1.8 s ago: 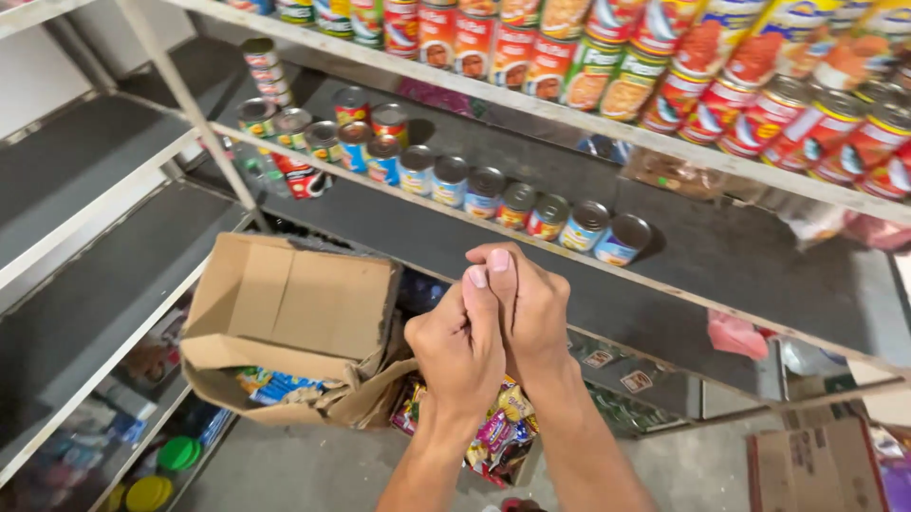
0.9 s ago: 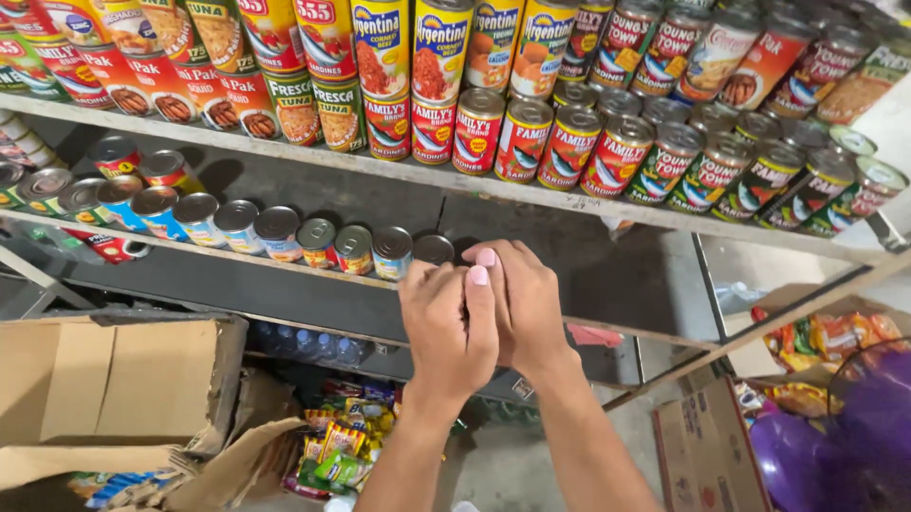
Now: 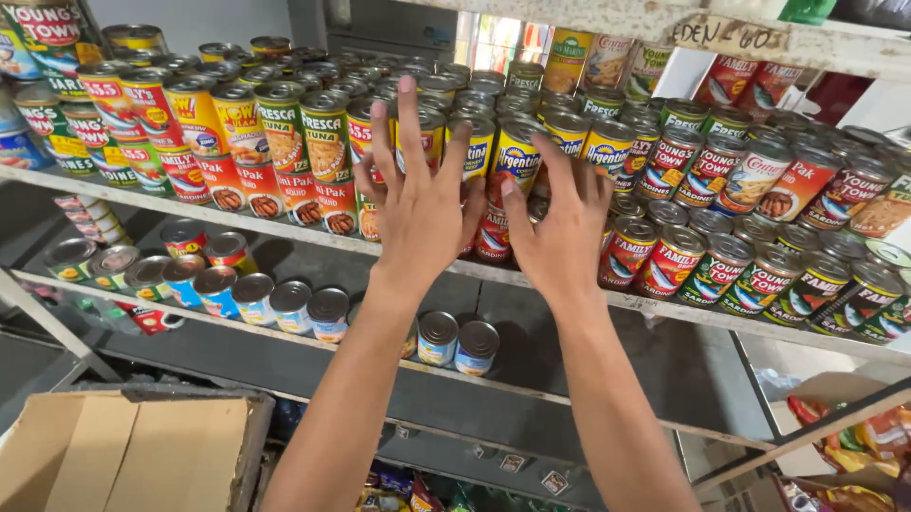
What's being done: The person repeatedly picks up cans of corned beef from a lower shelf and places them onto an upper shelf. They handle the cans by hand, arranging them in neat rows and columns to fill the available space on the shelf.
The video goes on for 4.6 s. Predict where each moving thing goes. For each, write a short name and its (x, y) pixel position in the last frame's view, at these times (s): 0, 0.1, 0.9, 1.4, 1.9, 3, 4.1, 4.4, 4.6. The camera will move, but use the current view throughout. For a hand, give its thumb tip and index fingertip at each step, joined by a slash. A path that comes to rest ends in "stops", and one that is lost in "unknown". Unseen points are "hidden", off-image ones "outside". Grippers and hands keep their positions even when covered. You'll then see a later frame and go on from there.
yellow Argentina corned beef can: (471, 146) (469, 151) (378, 260) (300, 357) (246, 429) outside outside outside outside
yellow Argentina corned beef can: (515, 154) (515, 159) (520, 246) (410, 349) (356, 387) outside outside outside outside
left hand: (472, 181)/(464, 129) (468, 183)/(465, 135) (385, 249)/(326, 193) (287, 346)/(290, 292) (253, 415)/(226, 364) outside outside outside outside
right hand: (509, 186)/(536, 139) (500, 184)/(528, 136) (489, 240)/(530, 200) (397, 325)/(376, 287) (311, 396)/(308, 341) outside outside outside outside

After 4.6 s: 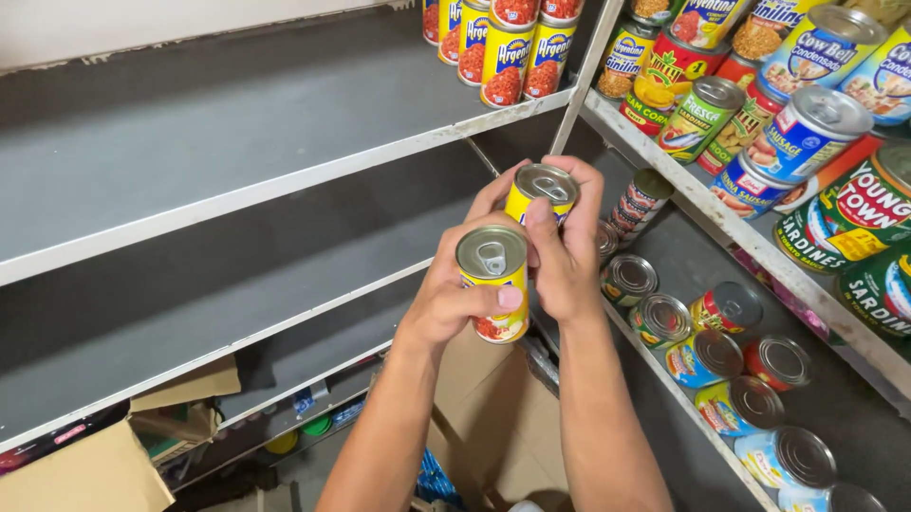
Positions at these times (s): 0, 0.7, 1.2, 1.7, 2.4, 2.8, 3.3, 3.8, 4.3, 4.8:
yellow Argentina corned beef can: (495, 283) (502, 231) (500, 226) (499, 216) (494, 219) (492, 220) (491, 224) (488, 222) (486, 218) (481, 216)
yellow Argentina corned beef can: (539, 210) (527, 170) (520, 169) (524, 153) (517, 158) (512, 161) (510, 166) (507, 165) (503, 159) (499, 156)
yellow Argentina corned beef can: (505, 64) (505, 64) (529, 73) (533, 70) (534, 73) (543, 75) (540, 76) (535, 79) (531, 77) (526, 73)
yellow Argentina corned beef can: (515, 10) (515, 10) (515, 10) (515, 10) (515, 10) (557, 21) (554, 24) (547, 25) (543, 22) (539, 8)
left hand: (503, 303)/(529, 261) (513, 241)/(527, 201) (511, 233)/(523, 192) (511, 227)/(521, 195) (507, 231)/(515, 198) (505, 230)/(514, 194) (504, 233)/(512, 200) (503, 233)/(509, 197) (498, 227)/(507, 193) (492, 224)/(502, 188)
right hand: (541, 203)/(553, 165) (556, 112)/(566, 100) (518, 90)/(556, 69) (518, 96)/(549, 73) (521, 93)/(577, 50) (527, 88)/(577, 30) (526, 89)/(577, 27) (521, 92)/(569, 29) (519, 92)/(565, 26) (514, 90)/(560, 19)

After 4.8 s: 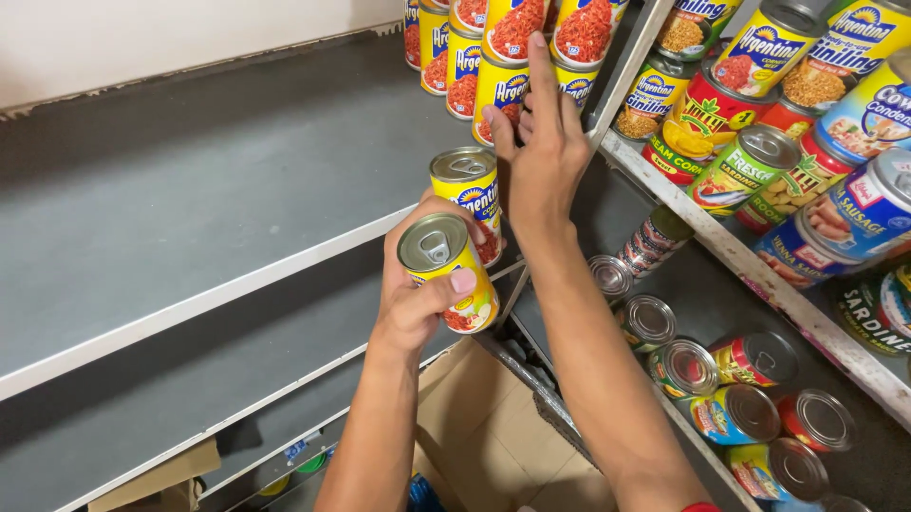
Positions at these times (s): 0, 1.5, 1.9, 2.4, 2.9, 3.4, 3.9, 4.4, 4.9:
yellow Argentina corned beef can: (448, 273) (440, 259) (442, 260) (442, 263) (437, 260) (464, 198) (484, 147) (475, 148) (486, 147)
yellow Argentina corned beef can: (468, 202) (465, 185) (465, 185) (467, 188) (463, 187) (504, 112) (513, 77) (500, 79) (519, 83)
yellow Argentina corned beef can: (501, 100) (491, 86) (496, 87) (495, 88) (495, 83) (507, 56) stops
yellow Argentina corned beef can: (514, 27) (503, 8) (508, 10) (509, 14) (507, 17) (513, 7) stops
left hand: (460, 286)/(474, 237) (453, 276)/(466, 218) (453, 276)/(467, 218) (454, 280)/(467, 222) (443, 278)/(463, 222) (481, 217)/(496, 174) (497, 142)/(509, 109) (505, 122)/(495, 107) (516, 121)/(507, 112)
right hand: (489, 115)/(539, 38) (479, 107)/(510, 29) (482, 106)/(518, 27) (481, 111)/(514, 23) (495, 97)/(525, 35) (539, 128)/(557, 62) (501, 127)/(524, 60) (507, 130)/(535, 64) (515, 130)/(547, 93)

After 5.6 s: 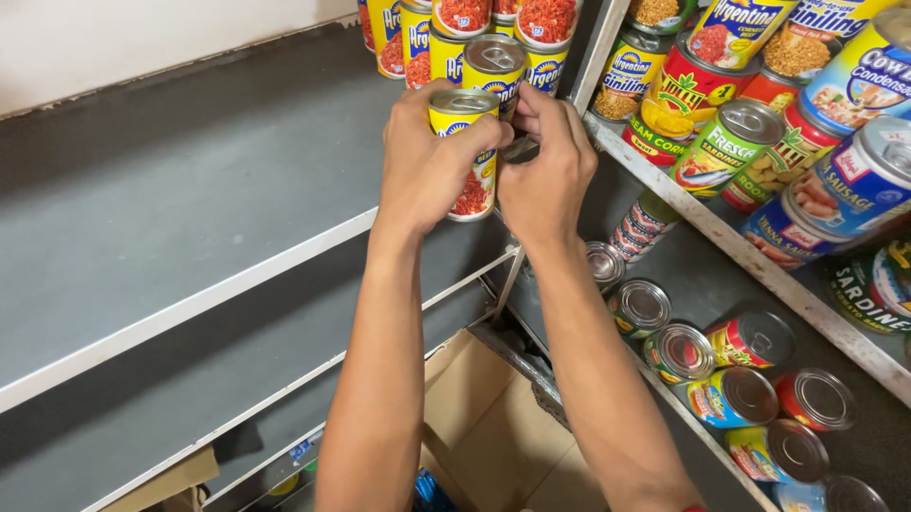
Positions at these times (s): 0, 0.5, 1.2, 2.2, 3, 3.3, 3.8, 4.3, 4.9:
yellow Argentina corned beef can: (465, 154) (483, 114) (537, 19) outside outside (510, 1) outside outside outside
yellow Argentina corned beef can: (495, 78) (494, 104) (494, 104) (494, 104) (494, 104) (494, 104) (494, 104) (494, 104) (527, 66)
left hand: (496, 127)/(488, 113) (537, 89)/(496, 70) outside (468, 13)/(441, 0) (465, 20)/(439, 1) (446, 38)/outside (460, 32)/outside (461, 34)/outside (554, 35)/outside
right hand: (504, 126)/(522, 84) (492, 196)/(509, 128) (503, 74)/(563, 27) (473, 60)/(550, 0) (479, 61)/(550, 9) (479, 63)/(546, 11) (489, 59)/(551, 22) (501, 62)/(546, 31) (579, 30)/outside

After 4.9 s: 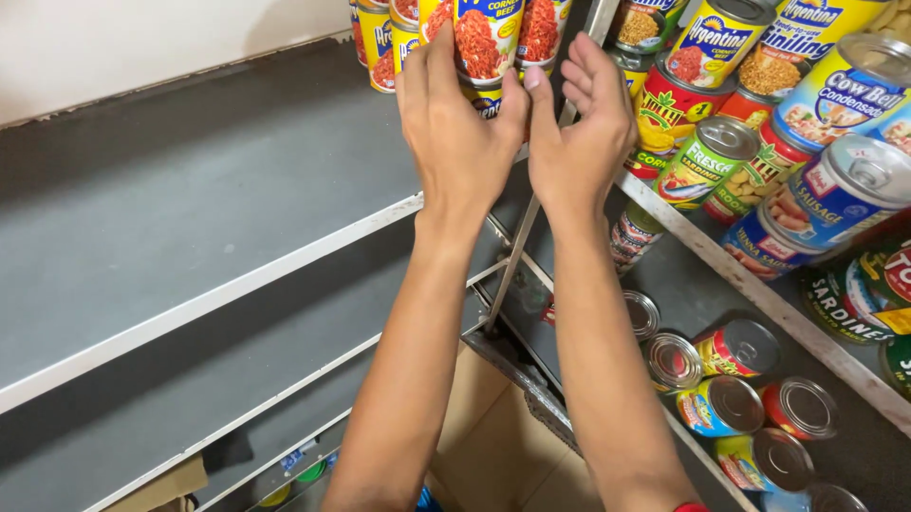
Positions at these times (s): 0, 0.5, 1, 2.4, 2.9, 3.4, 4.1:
yellow Argentina corned beef can: (485, 26) (496, 31) outside stops
yellow Argentina corned beef can: (484, 110) (492, 110) (467, 95) stops
left hand: (511, 79)/(444, 27) (520, 67)/(462, 35) (475, 105)/(411, 83) outside/(350, 14) outside/(362, 32) (363, 1)/(365, 31) outside/(343, 19)
right hand: (537, 73)/(581, 35) (537, 71)/(573, 35) (531, 140)/(554, 117) (361, 111)/(339, 72) (352, 109)/(331, 58) (358, 117)/(339, 63) (370, 95)/(370, 81)

